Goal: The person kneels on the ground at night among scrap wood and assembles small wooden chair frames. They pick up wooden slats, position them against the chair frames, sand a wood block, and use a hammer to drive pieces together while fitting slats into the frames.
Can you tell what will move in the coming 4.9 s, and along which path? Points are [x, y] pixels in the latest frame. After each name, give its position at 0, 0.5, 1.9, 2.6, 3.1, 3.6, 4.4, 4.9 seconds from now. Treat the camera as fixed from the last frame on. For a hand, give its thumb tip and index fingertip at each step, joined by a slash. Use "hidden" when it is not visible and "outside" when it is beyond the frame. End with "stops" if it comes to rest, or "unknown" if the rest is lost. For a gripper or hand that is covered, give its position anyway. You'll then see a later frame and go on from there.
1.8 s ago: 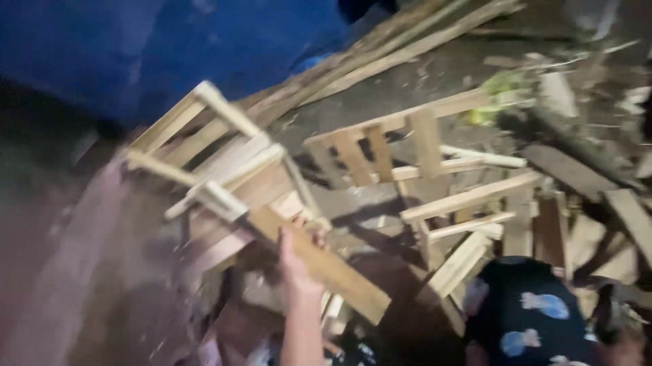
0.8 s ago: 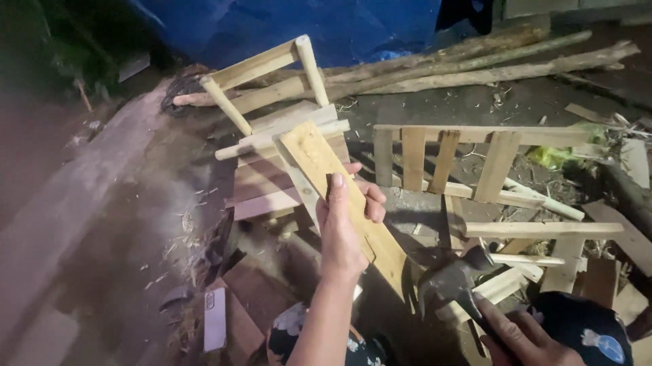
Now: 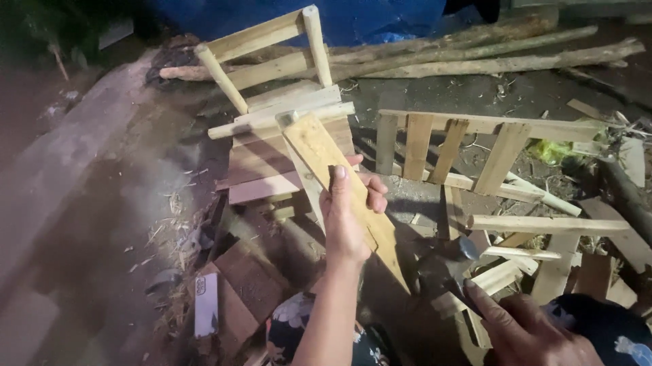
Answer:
flat light wooden slat: [348, 201] [343, 193] [395, 250] [420, 260] [414, 265] [414, 277] [411, 283] [414, 273]
claw hammer with black handle: [461, 290] [465, 302] [491, 287] [457, 274] [458, 269] [480, 244] [472, 259] [485, 271]
left hand: [338, 170]/[358, 158] [347, 165]/[355, 156] [380, 189]/[399, 192] [429, 270]/[400, 228] [408, 268]/[422, 246] [420, 272]/[433, 266] [421, 274]/[430, 264] [419, 292]/[426, 288]
right hand: [496, 323]/[474, 288] [489, 338]/[480, 294] [480, 327]/[491, 294] [444, 287]/[445, 284] [462, 293]/[454, 302] [484, 287]/[490, 248] [484, 298]/[484, 246] [480, 309]/[472, 287]

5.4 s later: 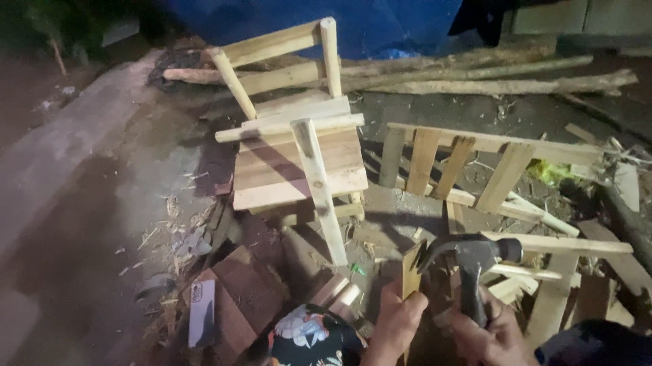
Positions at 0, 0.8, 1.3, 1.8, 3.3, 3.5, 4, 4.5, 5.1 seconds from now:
flat light wooden slat: [412, 283] [401, 281] [412, 280] [413, 285] [418, 308] [410, 310] [391, 290] [403, 267] [459, 227]
claw hammer with black handle: [472, 283] [488, 286] [503, 279] [493, 287] [480, 315] [520, 298] [530, 320] [520, 316] [557, 309]
left hand: [419, 298]/[425, 300] [424, 276]/[428, 259] [432, 283]/[437, 281] [428, 301]/[423, 285] [434, 321]/[441, 302] [433, 320]/[439, 303] [345, 249]/[369, 243] [365, 223]/[387, 219] [503, 249]/[453, 225]
right hand: [454, 324]/[447, 306] [470, 329]/[464, 315] [498, 313]/[487, 296] [484, 322]/[491, 298] [473, 348]/[460, 327] [504, 343]/[498, 325] [507, 330]/[491, 323] [481, 332]/[496, 330] [525, 315]/[535, 310]

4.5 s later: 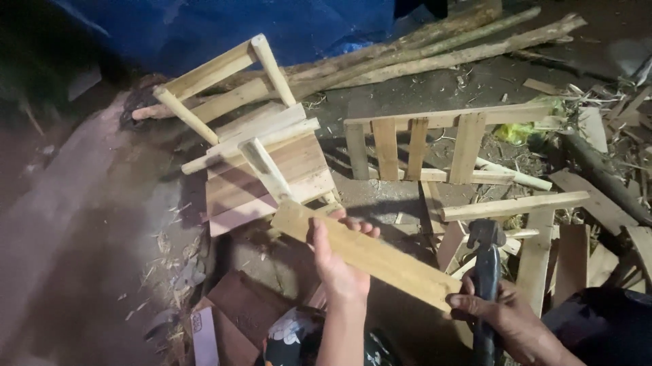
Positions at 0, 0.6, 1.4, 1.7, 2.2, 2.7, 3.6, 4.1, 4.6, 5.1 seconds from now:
flat light wooden slat: [367, 256] [421, 205] [448, 148] [447, 149] [445, 156] [442, 157] [457, 154] [373, 161] [346, 243] [351, 260]
claw hammer with black handle: [487, 280] [520, 267] [537, 214] [531, 209] [517, 207] [510, 212] [518, 211] [498, 235] [438, 273] [412, 272]
left hand: [317, 223]/[339, 214] [447, 223]/[410, 206] [458, 177]/[455, 167] [451, 174]/[449, 167] [452, 176]/[433, 169] [456, 174]/[449, 170] [458, 151]/[457, 145] [390, 173]/[379, 149] [362, 243]/[358, 234] [368, 267]/[360, 256]
right hand: [453, 302]/[468, 297] [492, 278]/[502, 271] [507, 210]/[507, 211] [505, 207]/[504, 204] [493, 204]/[489, 200] [490, 205]/[489, 204] [499, 213]/[501, 202] [484, 239]/[486, 260] [422, 272]/[419, 269] [412, 289]/[411, 274]

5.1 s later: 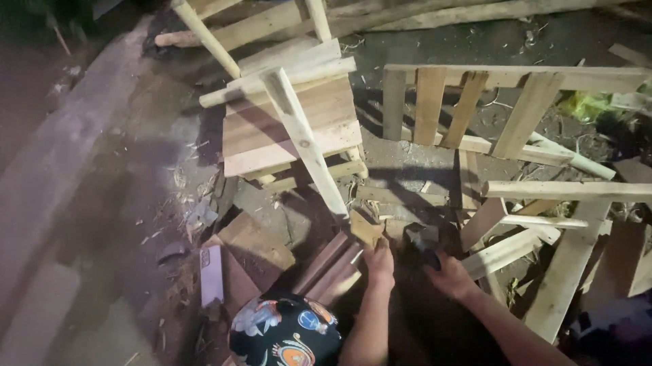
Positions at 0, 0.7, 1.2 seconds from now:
claw hammer with black handle: [430, 254] [414, 251] [416, 270]
right hand: [427, 271]/[429, 256] [417, 270]/[421, 261] [420, 283]/[423, 261]

